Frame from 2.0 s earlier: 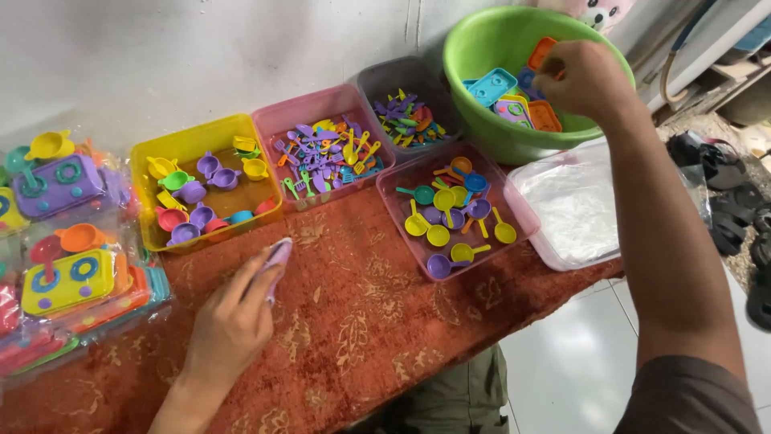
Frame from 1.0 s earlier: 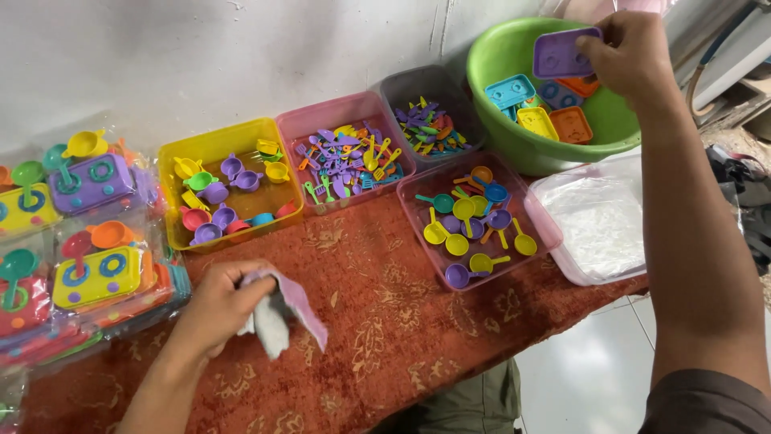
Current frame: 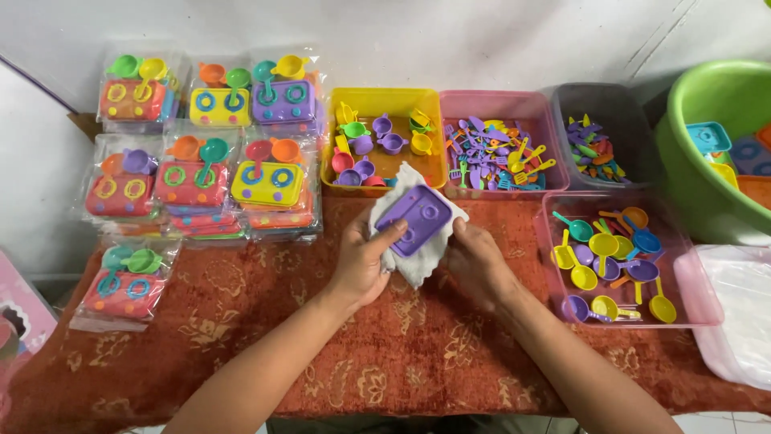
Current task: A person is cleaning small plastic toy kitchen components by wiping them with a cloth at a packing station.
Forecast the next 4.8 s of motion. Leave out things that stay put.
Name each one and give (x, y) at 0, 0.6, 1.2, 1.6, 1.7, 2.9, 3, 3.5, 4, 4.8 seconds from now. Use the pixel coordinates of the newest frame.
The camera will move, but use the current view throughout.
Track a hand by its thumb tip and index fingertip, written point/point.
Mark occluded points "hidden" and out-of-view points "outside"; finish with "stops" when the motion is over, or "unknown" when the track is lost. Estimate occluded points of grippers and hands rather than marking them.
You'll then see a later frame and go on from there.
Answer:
purple toy stove: (413, 219) (437, 231) (419, 218) (412, 217) (422, 233) (378, 241) hidden hidden hidden hidden
white and pink wiping cloth: (419, 241) (455, 222) (435, 228) (428, 236) (441, 225) (404, 242) (397, 254) (393, 250) (425, 252) (395, 264)
left hand: (412, 224)/(402, 206) (444, 252)/(443, 214) (417, 234)/(413, 195) (409, 231)/(411, 192) (419, 238)/(422, 199) (363, 212)/(421, 213) (362, 212)/(421, 212) (384, 203)/(420, 230) (405, 224)/(419, 202) (394, 222)/(420, 241)
right hand: (455, 220)/(423, 228) (444, 261)/(438, 258) (404, 299)/(410, 235) (399, 315)/(419, 226) (407, 299)/(427, 222) (377, 309)/(395, 242) (380, 318)/(389, 271) (377, 304)/(394, 269) (425, 282)/(430, 258) (412, 297)/(399, 272)

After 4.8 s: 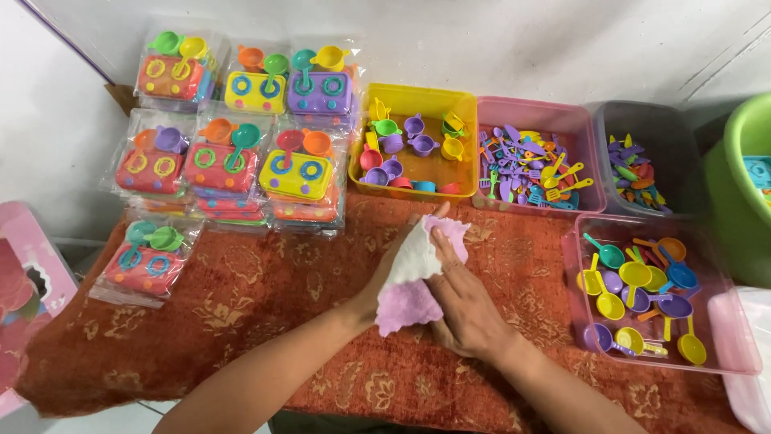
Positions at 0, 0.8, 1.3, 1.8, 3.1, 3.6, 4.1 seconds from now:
purple toy stove: hidden (427, 251) (421, 248) (416, 245) (418, 232) (410, 228) (420, 232)
white and pink wiping cloth: (418, 271) (453, 242) (435, 258) (440, 250) (444, 238) (440, 242) (456, 229)
left hand: (419, 228)/(445, 250) (423, 214)/(460, 229) (411, 201)/(448, 202) (423, 217)/(461, 234) (405, 227)/(428, 187) (398, 227)/(420, 195) (393, 238)/(422, 198)
right hand: (432, 308)/(420, 280) (445, 290)/(439, 250) (435, 310)/(427, 257) (438, 299)/(429, 243) (437, 281)/(435, 229) (429, 286)/(437, 232) (439, 267)/(452, 215)

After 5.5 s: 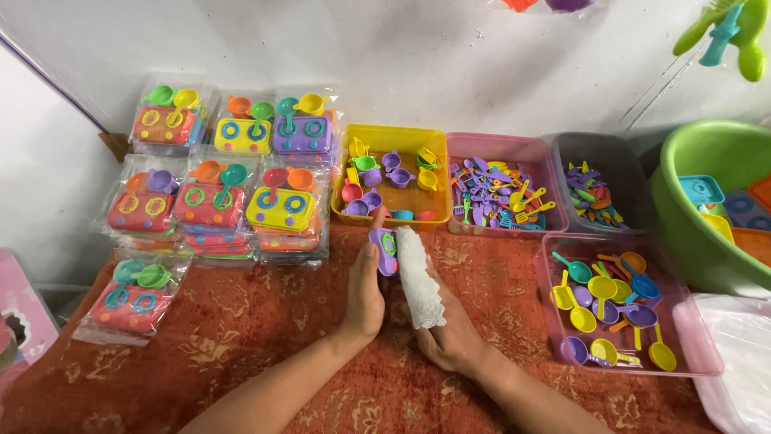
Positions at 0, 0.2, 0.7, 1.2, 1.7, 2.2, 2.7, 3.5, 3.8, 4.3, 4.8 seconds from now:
purple toy stove: (385, 250) (393, 258) (398, 262) (391, 243) (391, 255) (384, 253) (388, 253) (398, 255) (412, 265) (400, 248) (409, 259)
white and pink wiping cloth: (418, 276) (431, 266) (437, 256) (402, 282) (424, 268) (418, 270) (421, 265) (431, 250) stops
left hand: (370, 246)/(381, 209) (371, 252)/(391, 217) (377, 242)/(413, 251) (367, 240)/(390, 211) (377, 251)/(392, 216) (366, 248)/(387, 214) (365, 251)/(388, 218) (375, 247)/(398, 220) (409, 253)/(430, 231) (377, 238)/(401, 212) (400, 249)/(423, 252)
right hand: (411, 311)/(410, 268) (419, 298)/(428, 254) (422, 285)/(426, 244) (405, 326)/(389, 278) (415, 302)/(422, 255) (407, 307)/(414, 259) (411, 301)/(417, 256) (427, 284)/(420, 299) (431, 279)/(423, 303) (424, 282)/(422, 302) (430, 272)/(426, 313)

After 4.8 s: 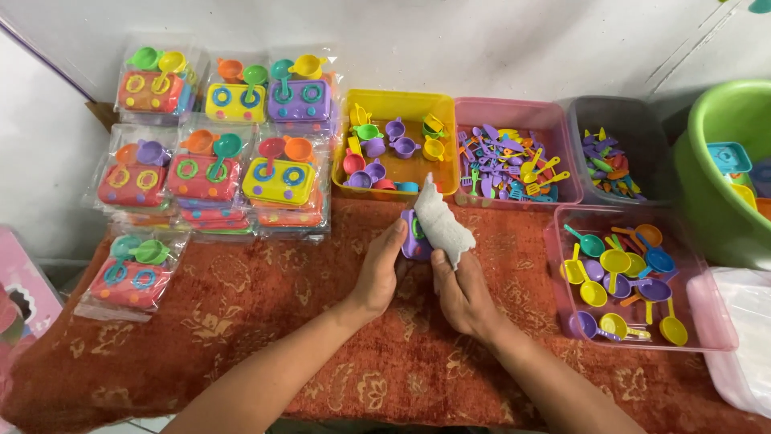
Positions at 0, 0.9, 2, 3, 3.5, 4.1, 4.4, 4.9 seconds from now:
purple toy stove: (414, 234) (395, 245) (403, 231) (396, 224) (390, 223) (399, 230) (399, 237) (417, 240)
white and pink wiping cloth: (441, 223) (418, 239) (431, 224) (435, 228) (421, 235) (434, 237) (432, 242) (436, 227)
left hand: (404, 224)/(429, 227) (396, 204)/(425, 213) (387, 219)/(414, 207) (373, 206)/(403, 192) (372, 209)/(403, 194) (379, 221)/(408, 209) (391, 220)/(417, 206) (417, 233)/(425, 204)
right hand: (437, 248)/(432, 290) (414, 269)/(402, 231) (426, 256)/(418, 222) (433, 252)/(422, 228) (411, 273)/(410, 231) (436, 252)/(420, 219) (432, 254)/(418, 221) (423, 265)/(422, 221)

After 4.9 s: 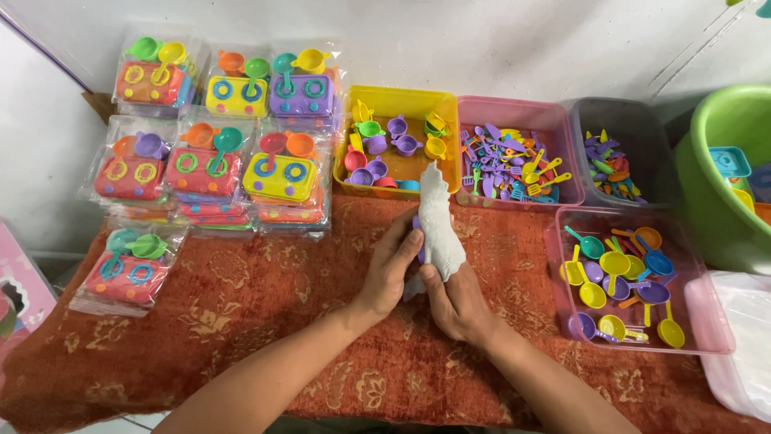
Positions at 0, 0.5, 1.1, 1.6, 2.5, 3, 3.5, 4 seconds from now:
purple toy stove: (419, 237) (419, 230) (432, 233) (450, 237) (444, 228) (425, 231) (418, 226) (418, 225)
white and pink wiping cloth: (438, 225) (445, 230) (461, 220) (494, 224) (472, 252) (461, 227) (446, 235) (445, 237)
left hand: (420, 231)/(428, 202) (435, 247)/(404, 190) (445, 259)/(431, 198) (446, 269)/(460, 222) (443, 254)/(437, 205) (422, 239)/(413, 187) (408, 221)/(430, 208) (405, 217)/(427, 213)
right hand: (425, 263)/(424, 219) (456, 274)/(440, 269) (458, 256)/(436, 269) (466, 226)/(479, 212) (460, 217)/(469, 224) (457, 241)/(440, 211) (436, 249)/(426, 215) (442, 251)/(426, 221)

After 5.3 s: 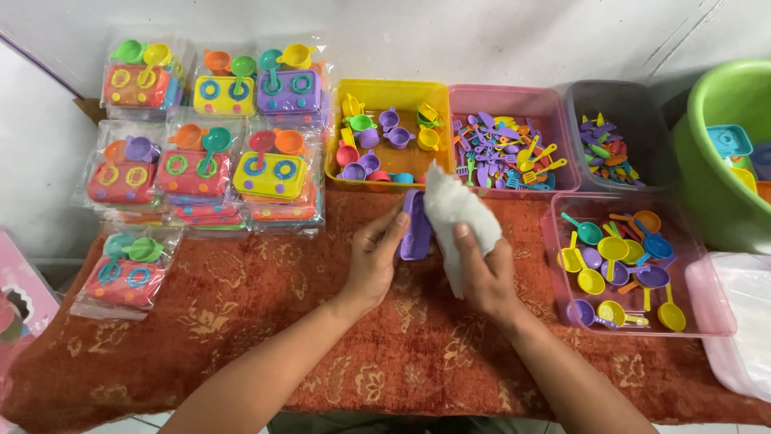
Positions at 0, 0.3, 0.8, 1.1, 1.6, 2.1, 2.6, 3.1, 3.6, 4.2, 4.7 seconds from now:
purple toy stove: (416, 224) (419, 233) (417, 234) (422, 243) (424, 247) (425, 247) (425, 251) (419, 238) (419, 232) (418, 229) (416, 224)
white and pink wiping cloth: (459, 223) (458, 215) (480, 214) (466, 228) (456, 242) (454, 242) (454, 240) (449, 243) (440, 240) (440, 236) (430, 242)
left hand: (407, 212)/(416, 196) (416, 221)/(424, 198) (409, 220)/(423, 199) (422, 231)/(432, 207) (424, 237)/(432, 214) (427, 234)/(434, 209) (429, 237)/(438, 216) (414, 225)/(424, 200) (415, 226)/(421, 192) (416, 215)/(433, 201) (413, 225)/(423, 202)
right hand: (460, 222)/(443, 244) (452, 227)/(442, 206) (463, 218)/(473, 219) (440, 230)/(444, 216) (444, 227)/(457, 221) (444, 222)/(446, 220) (436, 234)/(443, 225) (430, 241)/(436, 226) (434, 243)/(429, 229) (434, 236)/(425, 228) (440, 247)/(417, 231)

